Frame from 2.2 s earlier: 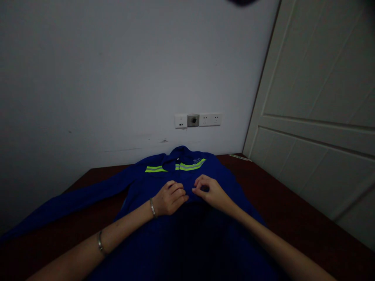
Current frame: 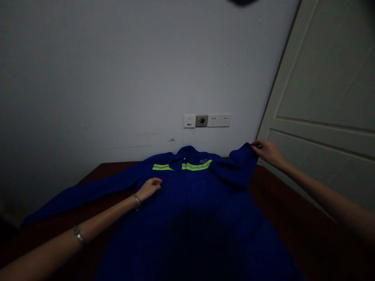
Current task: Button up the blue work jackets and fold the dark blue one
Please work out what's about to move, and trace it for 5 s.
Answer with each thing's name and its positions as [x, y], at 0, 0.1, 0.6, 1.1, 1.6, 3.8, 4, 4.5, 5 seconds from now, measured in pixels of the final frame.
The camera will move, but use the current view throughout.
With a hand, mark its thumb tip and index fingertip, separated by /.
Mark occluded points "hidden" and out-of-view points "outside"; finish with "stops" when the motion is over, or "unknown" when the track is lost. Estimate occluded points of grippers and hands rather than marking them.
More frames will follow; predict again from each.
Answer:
blue work jacket with reflective stripes: [189, 205] [187, 204] [186, 204] [186, 212] [186, 222] [186, 193] stops
left hand: [161, 186]/[163, 183] [150, 192]/[150, 186] [130, 216]/[135, 214] unknown
right hand: [251, 146]/[252, 146] [271, 137]/[273, 133] [263, 183]/[263, 175] unknown

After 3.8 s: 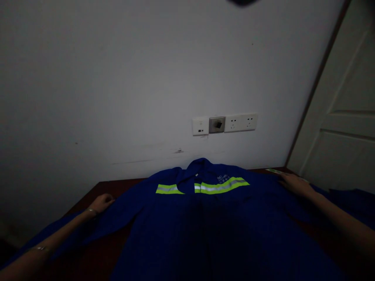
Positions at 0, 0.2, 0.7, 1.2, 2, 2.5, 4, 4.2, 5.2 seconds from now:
blue work jacket with reflective stripes: [203, 230] [204, 231] [204, 231] [206, 233] [205, 237] [205, 238] [208, 255] [207, 253] [213, 241]
left hand: [116, 199]/[114, 202] [110, 195]/[108, 199] [100, 201]/[96, 207] [86, 202]/[84, 201] [6, 272]/[17, 263] [17, 274]/[20, 274] [141, 210]/[138, 196] [174, 225]/[173, 203] [212, 260]/[218, 239]
right hand: [280, 179]/[275, 177] [282, 177]/[282, 178] [279, 168]/[280, 173] [256, 171]/[253, 165] [125, 237]/[121, 229] [125, 241]/[120, 238] [253, 212]/[242, 200] [286, 209]/[280, 197] [361, 198]/[339, 187]

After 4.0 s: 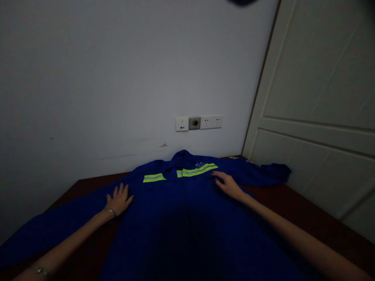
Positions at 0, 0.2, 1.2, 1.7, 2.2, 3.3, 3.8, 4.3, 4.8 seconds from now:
blue work jacket with reflective stripes: [189, 215] [188, 214] [190, 208] [188, 210] [192, 208] [191, 211] [190, 216] [187, 216] [185, 217]
left hand: [132, 195]/[127, 186] [163, 200]/[161, 186] [192, 216]/[196, 202] unknown
right hand: [217, 180]/[211, 175] [237, 177]/[234, 171] [273, 167]/[265, 163] [275, 157]/[276, 156] [293, 134]/[295, 131] [283, 163]/[272, 156] [230, 181]/[227, 172] unknown

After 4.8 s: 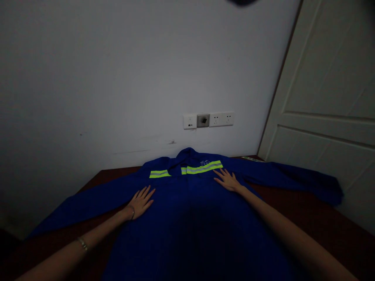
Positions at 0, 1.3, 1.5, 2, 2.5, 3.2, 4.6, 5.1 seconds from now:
blue work jacket with reflective stripes: [190, 212] [194, 222] [196, 225] [195, 217] [195, 217] [190, 205] [191, 198] [185, 196]

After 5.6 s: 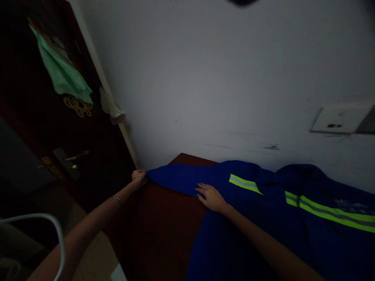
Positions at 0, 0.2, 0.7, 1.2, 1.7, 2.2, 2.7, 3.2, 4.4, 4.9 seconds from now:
blue work jacket with reflective stripes: [290, 238] [293, 248] [306, 268] [312, 275] outside outside outside outside outside outside
left hand: [152, 167]/[152, 166] [163, 170]/[166, 169] [180, 207]/[188, 207] [188, 209]/[193, 208] [206, 218]/[210, 220] [208, 221]/[210, 223] [208, 223]/[208, 225] [210, 231]/[212, 231] [219, 227]/[223, 218] [206, 206]/[206, 201]
right hand: [199, 195]/[195, 190] [205, 187]/[200, 183] [219, 208]/[212, 202] [219, 204]/[212, 202] [226, 239]/[218, 229] [230, 238]/[231, 231] [245, 222]/[236, 219] [243, 229]/[229, 218] [254, 229]/[243, 228] [243, 218]/[234, 207]

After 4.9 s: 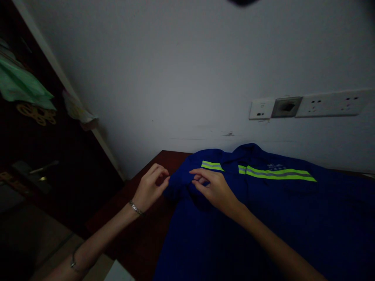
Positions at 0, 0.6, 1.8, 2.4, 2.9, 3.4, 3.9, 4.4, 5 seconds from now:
left hand: [171, 180]/[172, 177] [191, 188]/[186, 186] [184, 180]/[182, 183] [193, 183]/[192, 183] [193, 190]/[194, 191] [185, 185]/[191, 184] [191, 193]/[194, 195] [185, 182]/[183, 189] [190, 183]/[185, 195]
right hand: [195, 181]/[189, 176] [197, 179]/[191, 178] [200, 183]/[196, 183] [201, 179]/[198, 180] [198, 181]/[200, 180] [200, 180]/[196, 174] [195, 186]/[193, 187] [201, 182]/[200, 183] [195, 181]/[192, 181]

